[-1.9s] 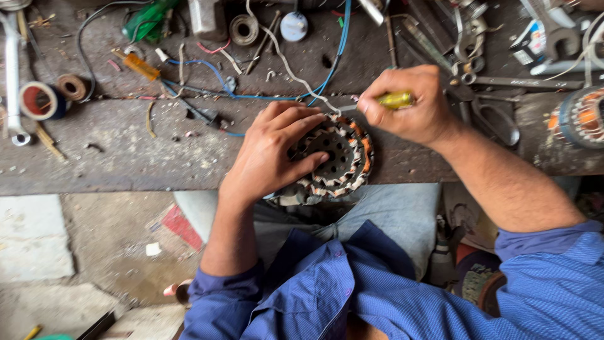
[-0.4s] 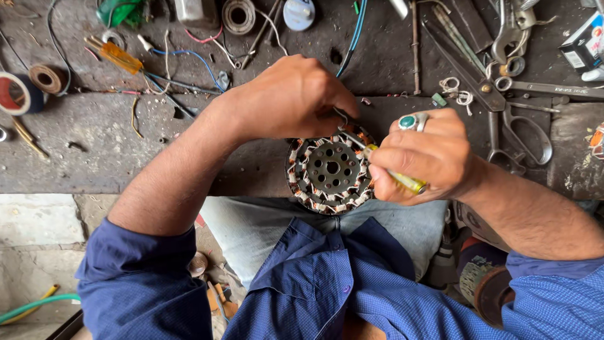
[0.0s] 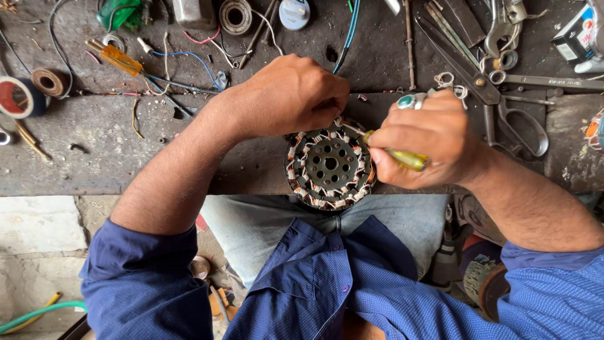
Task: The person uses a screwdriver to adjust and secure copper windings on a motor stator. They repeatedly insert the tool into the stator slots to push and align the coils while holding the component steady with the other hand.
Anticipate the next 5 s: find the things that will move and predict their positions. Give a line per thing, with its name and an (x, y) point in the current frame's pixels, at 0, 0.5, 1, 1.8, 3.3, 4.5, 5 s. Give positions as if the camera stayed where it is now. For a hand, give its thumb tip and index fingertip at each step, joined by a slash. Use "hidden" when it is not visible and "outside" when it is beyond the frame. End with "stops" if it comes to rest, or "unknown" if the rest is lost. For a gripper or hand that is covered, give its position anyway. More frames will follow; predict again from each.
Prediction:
yellow-green handled screwdriver: (389, 151) (374, 128) (380, 126) (381, 131) (369, 130) (351, 120) (347, 123)
white binding string: (338, 121) (338, 119) (331, 127) (332, 131) (332, 128) (325, 119) (327, 118)
left hand: (333, 113)/(328, 108) (327, 114)/(335, 110) (327, 127)/(332, 120) (324, 126)/(327, 120) (325, 128)/(329, 121) (317, 126)/(313, 112) (316, 123)/(313, 111)
right hand: (377, 148)/(377, 144) (385, 135)/(374, 125) (374, 136)/(374, 125) (375, 140)/(372, 131) (369, 141)/(366, 129) (363, 130)/(360, 118) (361, 136)/(358, 123)

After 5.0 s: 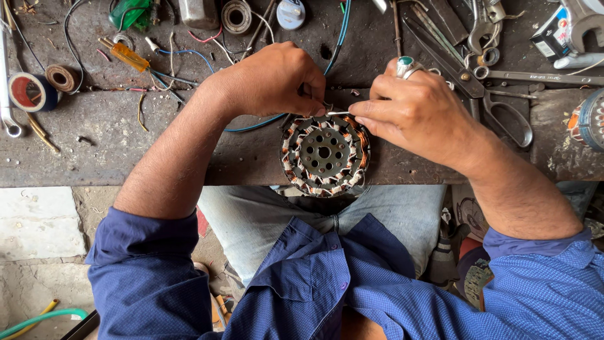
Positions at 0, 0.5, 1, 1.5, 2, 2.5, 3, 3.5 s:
yellow-green handled screwdriver: (347, 112) (346, 110) (358, 112) (369, 104) (368, 105) (357, 112) (367, 100) (360, 112)
left hand: (318, 114)/(314, 104) (318, 112)/(319, 105) (318, 106)/(323, 101) (317, 109)/(325, 98) (326, 113)/(331, 105) (327, 110)/(331, 102) (331, 111)/(335, 101) (327, 103)/(332, 97)
right hand: (360, 125)/(357, 112) (358, 119)/(352, 109) (344, 117)/(357, 109) (343, 110)/(354, 106) (341, 113)/(353, 108) (340, 123)/(357, 116) (341, 106)/(350, 112) (344, 120)/(364, 112)

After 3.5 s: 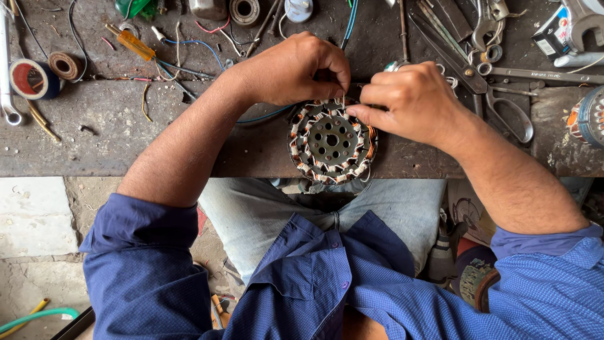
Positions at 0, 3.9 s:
yellow-green handled screwdriver: (368, 106) (347, 106)
right hand: (352, 114)/(372, 107) (350, 117)/(352, 105)

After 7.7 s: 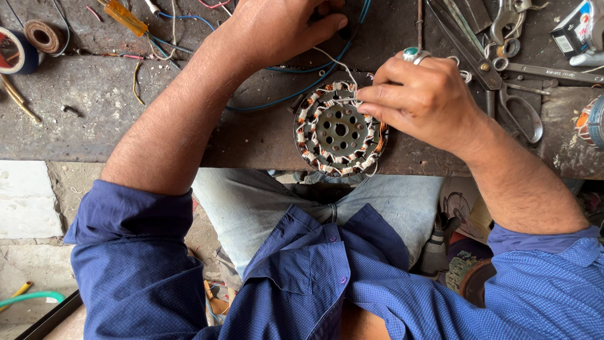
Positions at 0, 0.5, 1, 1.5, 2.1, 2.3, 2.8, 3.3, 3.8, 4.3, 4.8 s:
yellow-green handled screwdriver: (359, 100) (379, 88) (430, 64) (426, 51) (408, 69) (403, 84) (398, 85) (398, 74) (395, 81) (379, 75) (394, 81)
white binding string: hidden hidden hidden (356, 95) (357, 84) (358, 83) (353, 81) (358, 77) (349, 76) (348, 77) (346, 63)
right hand: (361, 110)/(365, 97) (384, 93)/(385, 84) (396, 65)/(404, 63) (402, 51)/(416, 49) (387, 71)/(400, 70) (385, 93)/(394, 82) (375, 91)/(384, 85) (379, 79)/(390, 71) (376, 89)/(385, 79) (375, 81)/(383, 75) (369, 88)/(379, 80)

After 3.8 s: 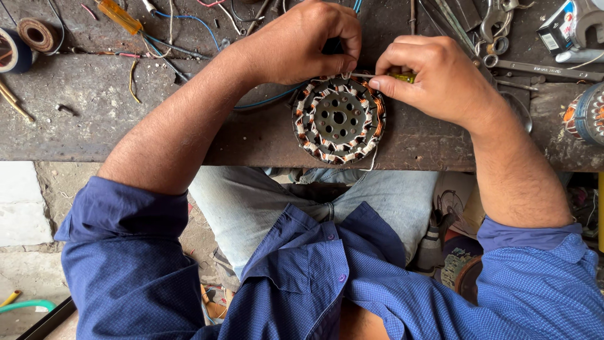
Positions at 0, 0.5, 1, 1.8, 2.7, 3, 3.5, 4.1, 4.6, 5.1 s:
yellow-green handled screwdriver: (392, 77) (376, 71) (391, 77) (396, 66) (377, 68) (382, 65) (390, 46) (395, 74) stops
white binding string: (346, 73) (345, 73) (343, 60) (349, 75) (357, 53) (360, 48) (351, 52) stops
left hand: (343, 70)/(345, 63) (343, 70)/(346, 62) (350, 31)/(345, 25) (335, 67)/(337, 62) (360, 33)/(353, 41) (359, 28)/(350, 34) (345, 29)/(338, 20) (346, 31)/(338, 22) stops
right hand: (373, 85)/(382, 76) (372, 77)/(380, 71) (366, 84)/(375, 77) (367, 78)/(388, 67) (351, 79)/(360, 63) (358, 70)/(364, 65) (383, 58)/(377, 34) (383, 79)/(384, 68) (387, 78)/(387, 67) (386, 79)/(387, 73)

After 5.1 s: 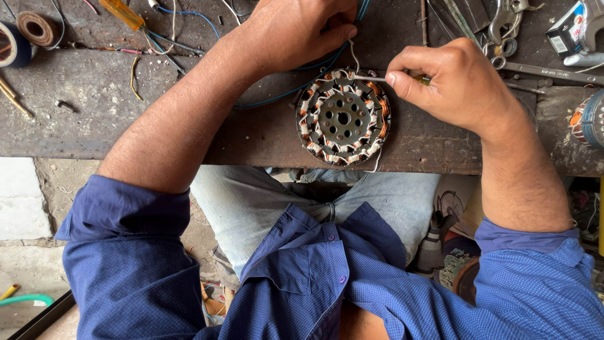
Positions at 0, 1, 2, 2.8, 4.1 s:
yellow-green handled screwdriver: (401, 78) (402, 78) (393, 85) (382, 70) (401, 82)
white binding string: (354, 55) (354, 57) (351, 57) (359, 71) (357, 73)
left hand: (351, 36)/(339, 24) (349, 38)/(337, 28) (350, 39)/(338, 28) (351, 78)/(361, 66) (356, 66)/(356, 62)
right hand: (390, 80)/(392, 74) (387, 80)/(389, 73) (379, 85)/(381, 80) (388, 67)/(385, 72) (384, 89)/(388, 82)

